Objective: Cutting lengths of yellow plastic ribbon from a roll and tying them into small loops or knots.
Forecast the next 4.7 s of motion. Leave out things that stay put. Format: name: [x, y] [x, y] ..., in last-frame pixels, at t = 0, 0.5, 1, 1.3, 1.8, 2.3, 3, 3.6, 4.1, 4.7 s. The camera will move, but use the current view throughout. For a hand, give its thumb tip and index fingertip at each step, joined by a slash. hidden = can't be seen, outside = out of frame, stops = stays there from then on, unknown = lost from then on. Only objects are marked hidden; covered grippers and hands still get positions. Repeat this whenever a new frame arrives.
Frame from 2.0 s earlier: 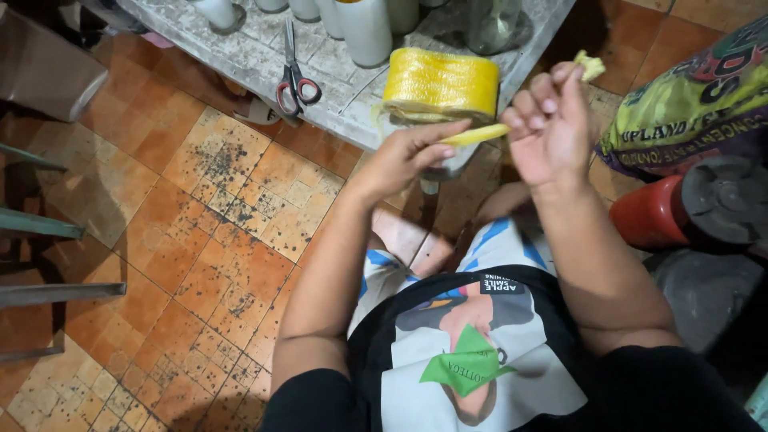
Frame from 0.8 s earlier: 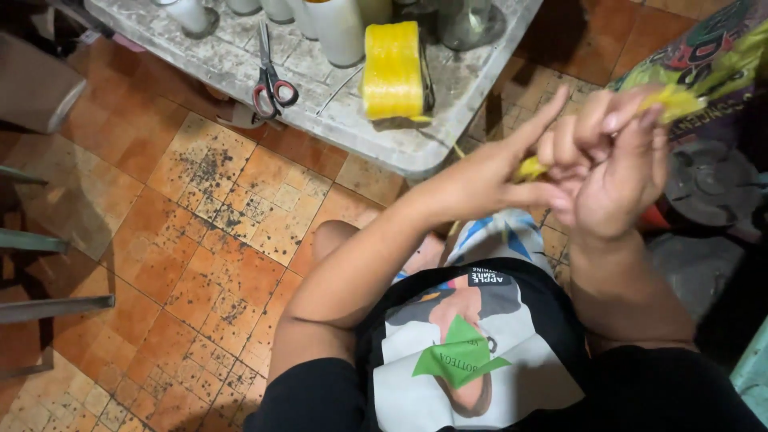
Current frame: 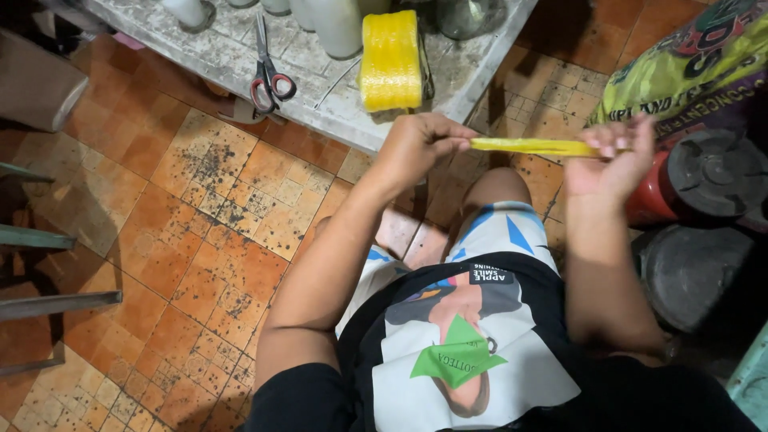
red and black handled scissors: [266, 72] [266, 72] [266, 72] [271, 68] [263, 82] [396, 209] [461, 171] [461, 171] [458, 170] [258, 72]
bunch of yellow ribbon strips: [546, 148] [487, 169] [524, 200] [547, 203] [549, 211] [543, 217] [542, 218] [543, 219] [541, 219] [559, 161]
left hand: [468, 146]/[475, 136] [470, 156]/[477, 152] [384, 102]/[397, 79] [277, 78]/[269, 72] [269, 99]/[249, 85] [392, 243]/[400, 215] [430, 212]/[452, 183] [428, 205]/[453, 180] [433, 206]/[451, 184] [269, 93]/[251, 78]
right hand: [653, 118]/[642, 124] [511, 154]/[507, 105] [491, 163]/[479, 166] [517, 160]/[498, 171] [520, 164]/[500, 175] [512, 171]/[496, 181] [509, 174]/[492, 188] [508, 175]/[492, 188] [508, 174]/[491, 187] [564, 102]/[539, 99]

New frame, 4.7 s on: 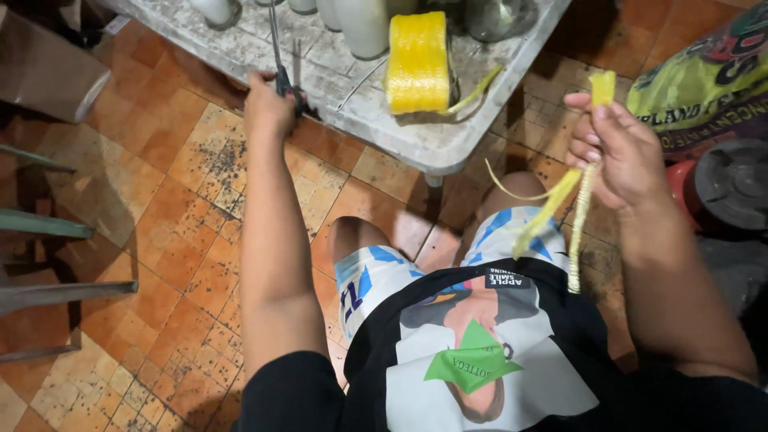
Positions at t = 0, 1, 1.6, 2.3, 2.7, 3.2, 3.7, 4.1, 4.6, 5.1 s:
bunch of yellow ribbon strips: [584, 168] [501, 100] [410, 189] [422, 175] [441, 155] [420, 188] [436, 184] [447, 178] stops
left hand: [290, 91]/[273, 76] [472, 160]/[462, 112] [383, 126]/[379, 110] [369, 127]/[372, 127] [339, 132]/[342, 122] [395, 145]/[379, 121] [410, 154]/[394, 133] [416, 156]/[402, 138] [426, 163]/[415, 149] [412, 159]/[401, 145]
right hand: [593, 108]/[566, 104] [532, 46]/[507, 43] [398, 136]/[392, 144] [389, 128]/[383, 144] [455, 91]/[431, 106] [409, 146]/[407, 131] [427, 128]/[422, 119] [423, 138]/[431, 115] [414, 162]/[427, 138] [414, 160]/[419, 126]

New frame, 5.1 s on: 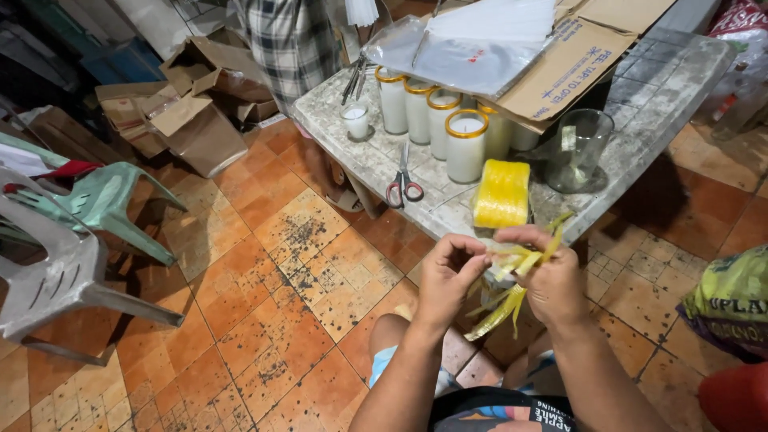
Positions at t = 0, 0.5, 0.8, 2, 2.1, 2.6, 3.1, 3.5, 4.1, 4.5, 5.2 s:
bunch of yellow ribbon strips: [516, 283] [555, 262] [596, 263] [507, 287] [508, 288] [511, 287] [535, 271] [606, 277] [498, 286] [499, 286] [507, 289]
left hand: [493, 256]/[485, 244] [495, 277]/[497, 267] [438, 265]/[445, 256] [479, 244]/[476, 243] [481, 244]/[478, 244] [493, 252]/[488, 245] [440, 237]/[439, 234] [367, 241]/[375, 236] [477, 232]/[471, 227] [485, 240]/[475, 234] [461, 240]/[469, 230]
right hand: [492, 259]/[502, 234] [573, 230]/[577, 221] [627, 215]/[636, 209] [480, 260]/[487, 223] [481, 261]/[487, 223] [482, 265]/[493, 226] [554, 218]/[554, 216] [629, 219]/[635, 222] [491, 232]/[489, 240] [489, 235]/[495, 246] [503, 238]/[492, 228]

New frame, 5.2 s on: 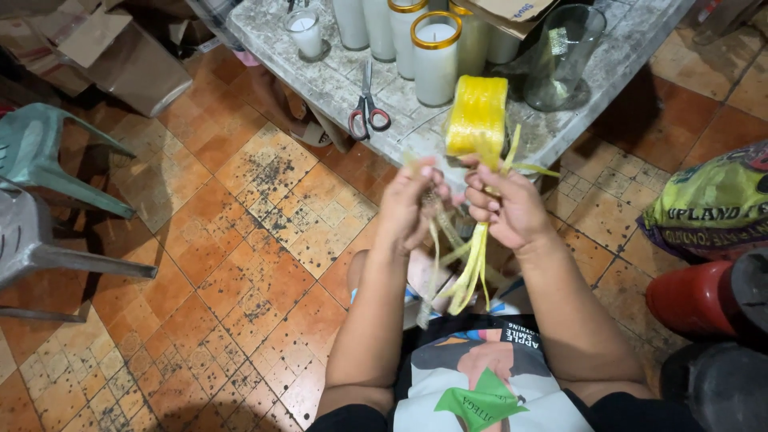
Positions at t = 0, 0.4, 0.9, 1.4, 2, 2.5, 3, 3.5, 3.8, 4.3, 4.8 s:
bunch of yellow ribbon strips: [482, 222] [476, 226] [474, 225] [493, 184] [497, 188] [506, 188] [511, 193] [490, 207] stops
left hand: [434, 172]/[442, 160] [444, 168]/[435, 158] [437, 155]/[432, 150] [457, 124]/[443, 91] [482, 156]/[476, 145] [484, 178]/[478, 167] [466, 158]/[457, 162] [462, 152]/[457, 148] [457, 151]/[453, 151] [466, 161]/[458, 151] [460, 158]/[444, 140]
right hand: [479, 168]/[467, 157] [476, 167]/[456, 168] [470, 163]/[456, 173] [498, 115]/[490, 113] [482, 136]/[492, 124] [500, 127]/[508, 117] [504, 134]/[517, 116] [460, 162]/[477, 137] [450, 173]/[469, 138] [460, 166]/[476, 137] [466, 161]/[470, 151]

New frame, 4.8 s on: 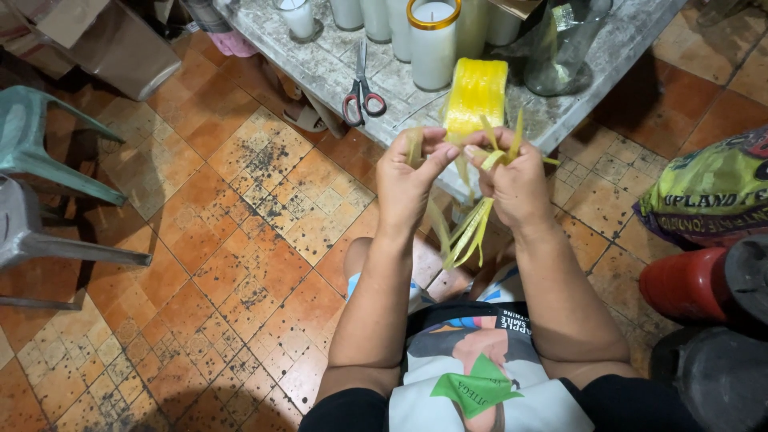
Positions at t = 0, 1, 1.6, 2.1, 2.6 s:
bunch of yellow ribbon strips: [487, 198] [488, 198] [485, 200] [485, 197] [603, 158]
left hand: [458, 145]/[442, 126] [465, 151]/[453, 129] [464, 151]/[458, 144] [452, 141]/[443, 142] [285, 142]/[300, 147]
right hand: [464, 148]/[469, 137] [460, 150]/[473, 137] [462, 151]/[470, 145] [469, 147]/[475, 136] [667, 96]/[656, 94]

